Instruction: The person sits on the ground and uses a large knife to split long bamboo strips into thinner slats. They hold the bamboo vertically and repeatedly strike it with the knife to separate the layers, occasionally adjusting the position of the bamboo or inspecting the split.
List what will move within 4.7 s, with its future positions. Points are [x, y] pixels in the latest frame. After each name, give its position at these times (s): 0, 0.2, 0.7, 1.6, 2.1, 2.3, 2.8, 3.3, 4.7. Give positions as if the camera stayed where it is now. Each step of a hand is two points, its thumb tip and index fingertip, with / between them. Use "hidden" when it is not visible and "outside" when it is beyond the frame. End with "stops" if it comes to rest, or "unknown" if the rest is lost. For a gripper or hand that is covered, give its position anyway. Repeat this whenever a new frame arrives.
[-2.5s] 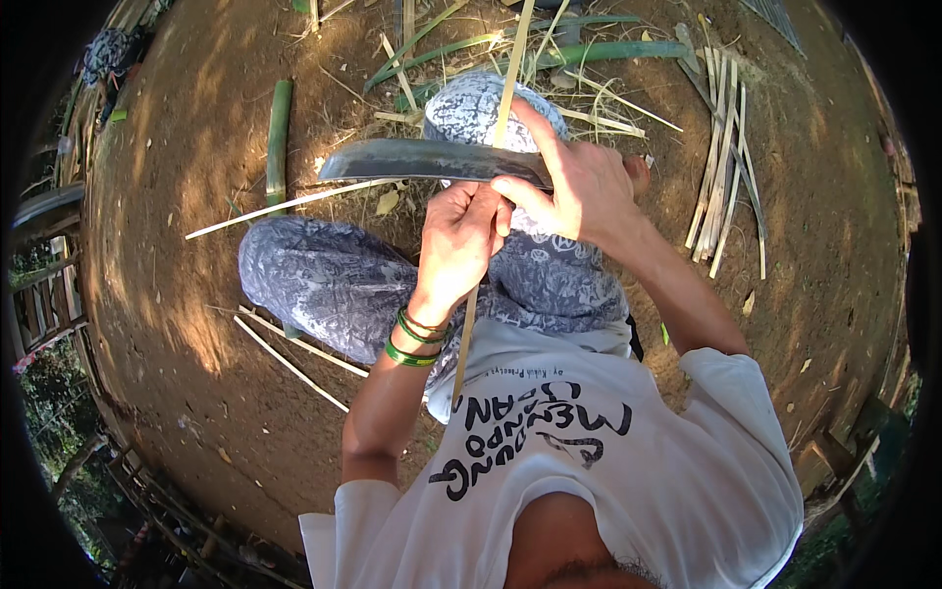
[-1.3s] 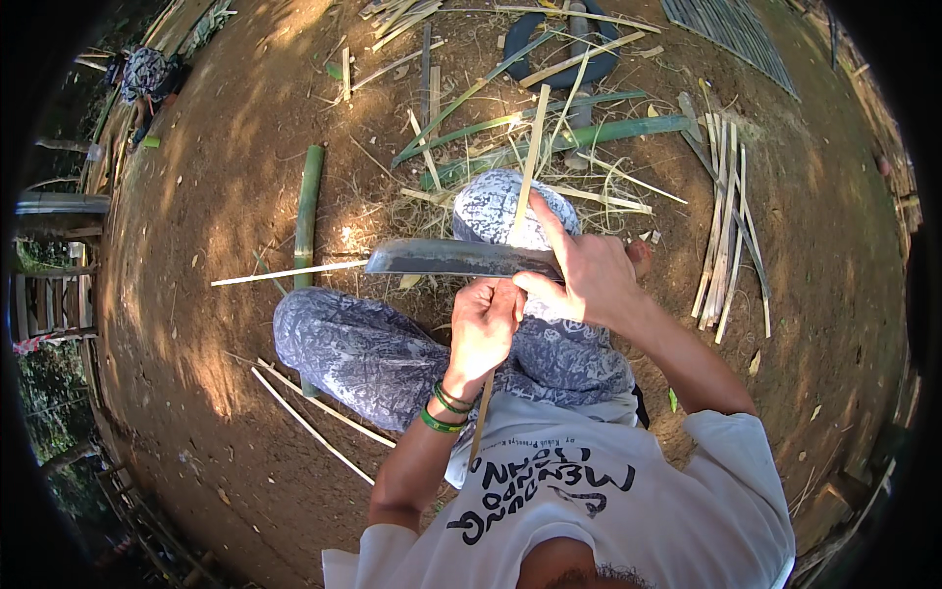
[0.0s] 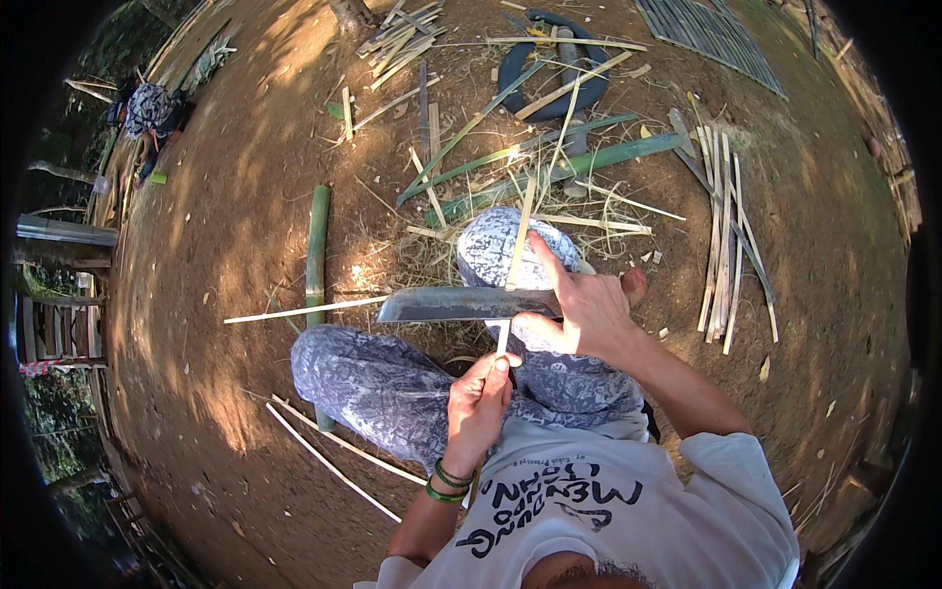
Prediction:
large knife with wooden handle: [503, 303] [503, 307] [506, 300] [583, 148] [386, 35] [366, 6] [464, 81] [334, 160] [506, 278]
long thin pale bamboo strip: [505, 330] [502, 339] [497, 371] [467, 378] [259, 332] [255, 331] [371, 344] [358, 274] [506, 323]
left hand: [505, 362]/[520, 363] [504, 369]/[519, 369] [497, 395]/[513, 395] [464, 398]/[473, 388] [288, 335]/[287, 330] [272, 335]/[275, 330] [380, 337]/[390, 321] [342, 257]/[342, 211] [511, 303]/[526, 322]
right hand: [520, 322]/[543, 231] [521, 325]/[542, 234] [526, 318]/[550, 231] [541, 210]/[533, 211] [338, 141]/[332, 122] [333, 92]/[337, 102] [408, 108]/[409, 115] [359, 185]/[371, 165] [528, 302]/[550, 218]

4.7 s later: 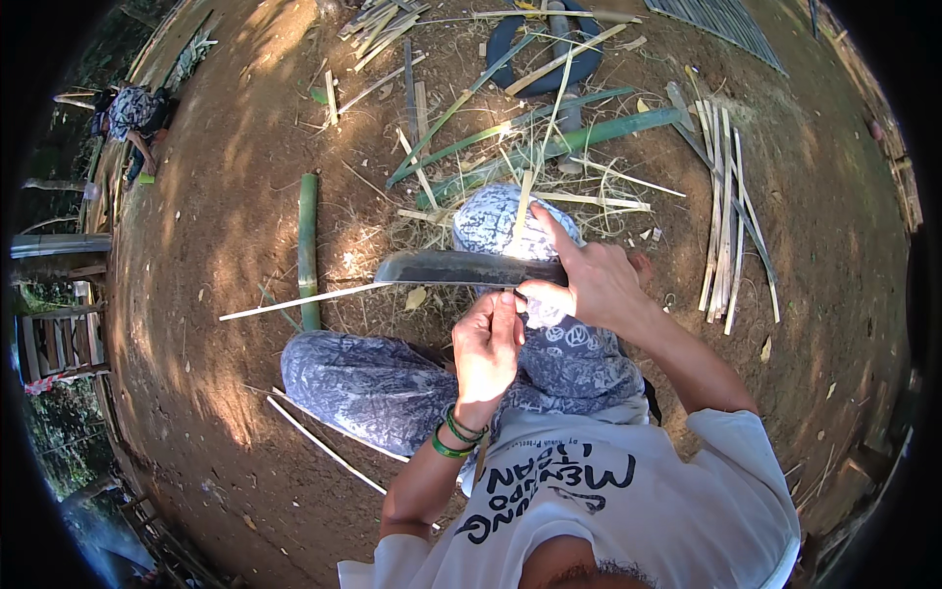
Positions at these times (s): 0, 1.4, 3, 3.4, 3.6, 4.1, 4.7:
large knife with wooden handle: [500, 269] [550, 216] outside [386, 53] [392, 70] [396, 43] [552, 58]
long thin pale bamboo strip: [502, 317] [455, 396] [184, 253] [302, 146] [331, 240] [276, 272] [486, 256]
left hand: [506, 296]/[523, 314] [455, 397]/[470, 402] [240, 376]/[259, 370] [321, 329]/[332, 333] [334, 326]/[346, 324] [291, 335]/[293, 301] [468, 294]/[505, 276]
right hand: [524, 294]/[546, 203] [545, 263]/[553, 216] [393, 36]/outside [347, 98]/[344, 92] [346, 105]/[339, 108] [388, 44]/[363, 68] [494, 110]/[513, 91]

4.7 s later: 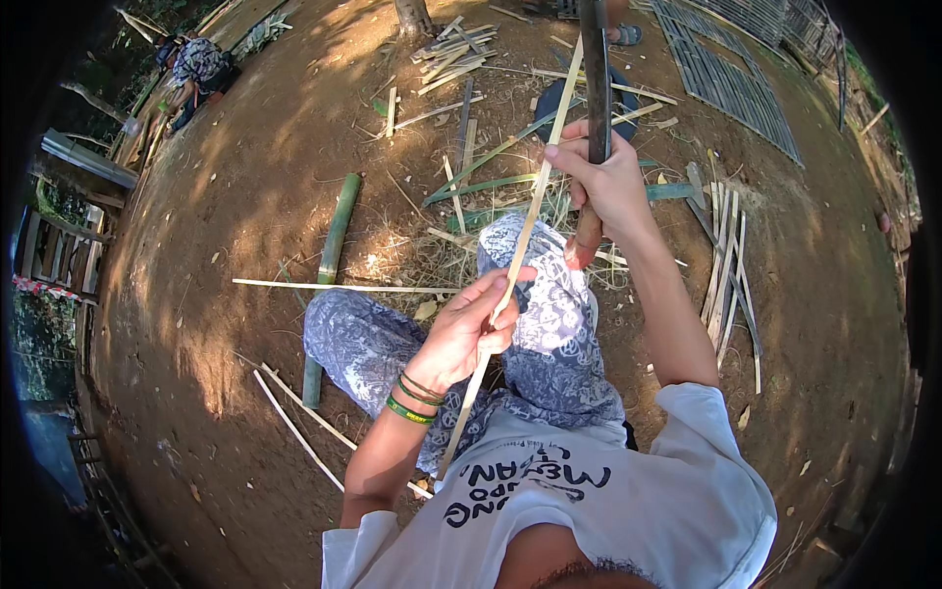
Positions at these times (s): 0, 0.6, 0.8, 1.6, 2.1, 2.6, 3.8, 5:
large knife with wooden handle: [599, 115] [519, 283] [522, 280] [521, 288] [517, 294] [514, 295] [513, 276] [488, 266]
long thin pale bamboo strip: [520, 253] [533, 250] [537, 246] [541, 257] [530, 274] [512, 311] [525, 247] [508, 208]
left hand: [498, 282]/[529, 276] [522, 297]/[532, 321] [523, 301]/[532, 325] [525, 312]/[536, 325] [508, 345]/[519, 348] [489, 387]/[501, 390] [505, 318]/[516, 320] [497, 300]/[493, 321]
right hand: [551, 143]/[565, 134] [541, 304]/[553, 244] [539, 304]/[558, 242] [539, 313]/[563, 243] [533, 317]/[561, 246] [543, 300]/[574, 245] [528, 304]/[551, 233] [513, 291]/[524, 194]

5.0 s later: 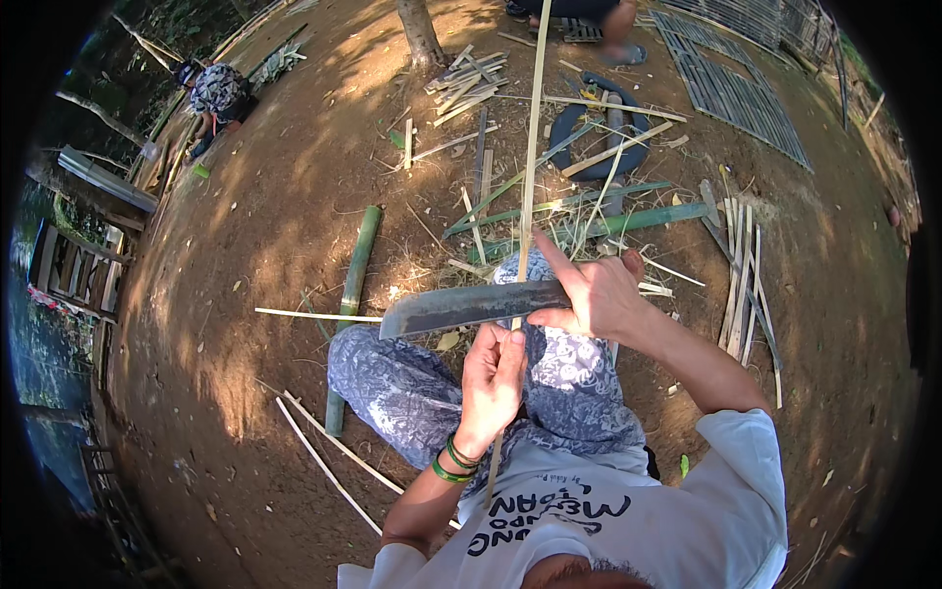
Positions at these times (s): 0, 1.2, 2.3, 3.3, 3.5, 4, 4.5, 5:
large knife with wooden handle: [508, 300] [561, 142] [618, 119] [528, 314] [528, 312] [531, 323] [526, 316] [524, 285]
long thin pale bamboo strip: [525, 243] [301, 251] [489, 261] [547, 291] [542, 284] [548, 294] [544, 273] [537, 253]
left hand: [518, 334]/[514, 354] [325, 288]/[334, 270] [427, 360]/[429, 325] [535, 338]/[546, 319] [527, 339]/[540, 322] [539, 341]/[551, 336] [531, 337]/[545, 331] [522, 329]/[540, 334]
right hand: [533, 324]/[541, 228] [524, 219]/[510, 193] [567, 131]/[566, 145] [549, 340]/[561, 272] [548, 338]/[562, 269] [548, 348]/[567, 271] [546, 335]/[564, 237] [542, 324]/[560, 224]

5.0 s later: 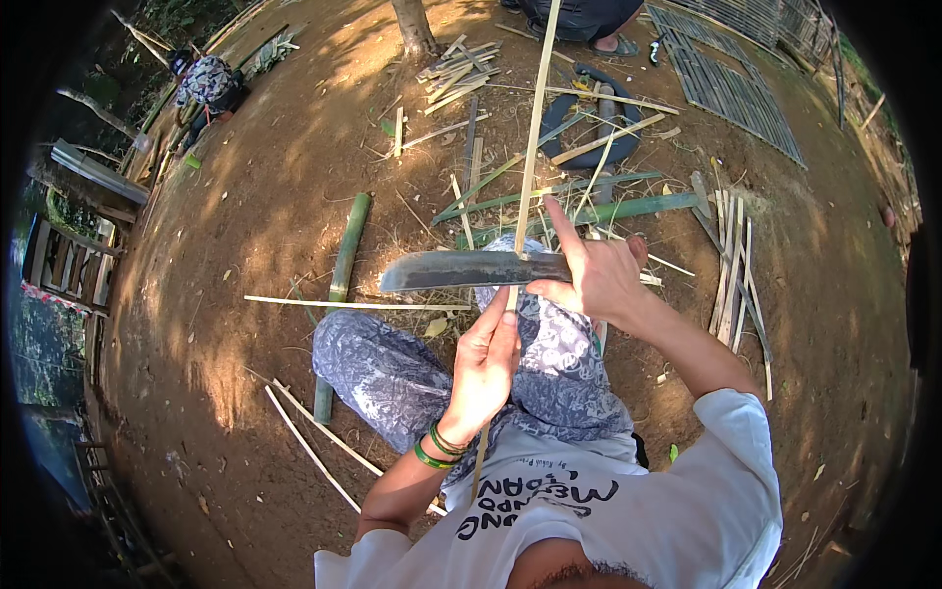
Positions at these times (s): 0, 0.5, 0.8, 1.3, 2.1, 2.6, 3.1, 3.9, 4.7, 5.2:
large knife with wooden handle: [508, 268] [503, 261] [487, 279] [488, 280] [492, 255] [533, 198] [564, 174] [725, 141] [509, 303] [510, 319]
long thin pale bamboo strip: [521, 236] [510, 237] [501, 231] [498, 229] [500, 225] [525, 260] [537, 246] [512, 292] [526, 283] [525, 293]
left hand: [506, 312]/[524, 317] [505, 316]/[510, 290] [500, 314]/[506, 290] [497, 316]/[493, 284] [495, 341]/[486, 305] [501, 349]/[506, 318] [523, 289]/[523, 262] [499, 327]/[507, 297] [515, 314]/[521, 285] [507, 325]/[524, 320]
right hand: [526, 307]/[544, 207] [520, 287]/[549, 194] [511, 304]/[535, 209] [506, 290]/[531, 198] [522, 264]/[529, 192] [530, 242]/[546, 257] [555, 220]/[562, 239] [716, 157]/[724, 154] [526, 324]/[545, 254] [528, 341]/[551, 264]

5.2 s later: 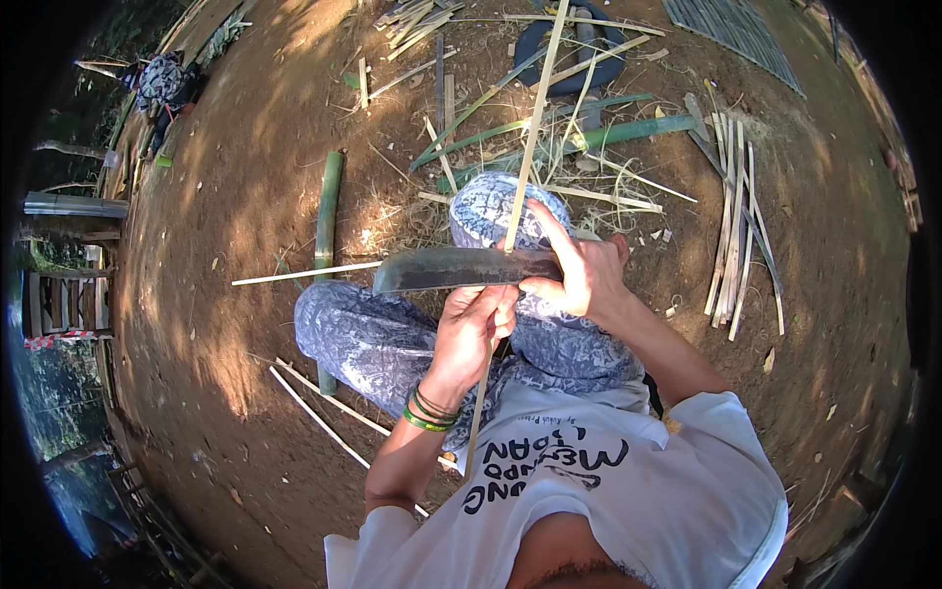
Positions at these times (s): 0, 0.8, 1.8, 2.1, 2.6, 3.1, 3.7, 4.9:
large knife with wooden handle: [497, 267] [501, 253] [491, 209] [489, 226] [502, 209] [502, 255] [502, 233] [622, 116]
long thin pale bamboo strip: [511, 236] [507, 227] [497, 206] [498, 213] [494, 237] [497, 233] [501, 249] [478, 228]
left hand: [494, 275]/[513, 267] [496, 258]/[509, 234] [487, 247]/[501, 233] [484, 264]/[484, 230] [483, 309]/[483, 272] [485, 297]/[493, 275] [496, 291]/[500, 292] [475, 328]/[476, 323]
right hand: [521, 289]/[538, 200] [525, 272]/[536, 183] [511, 235]/[544, 131] [511, 248]/[535, 154] [518, 231]/[543, 146] [516, 273]/[534, 178] [522, 256]/[544, 171] [638, 150]/[626, 132]

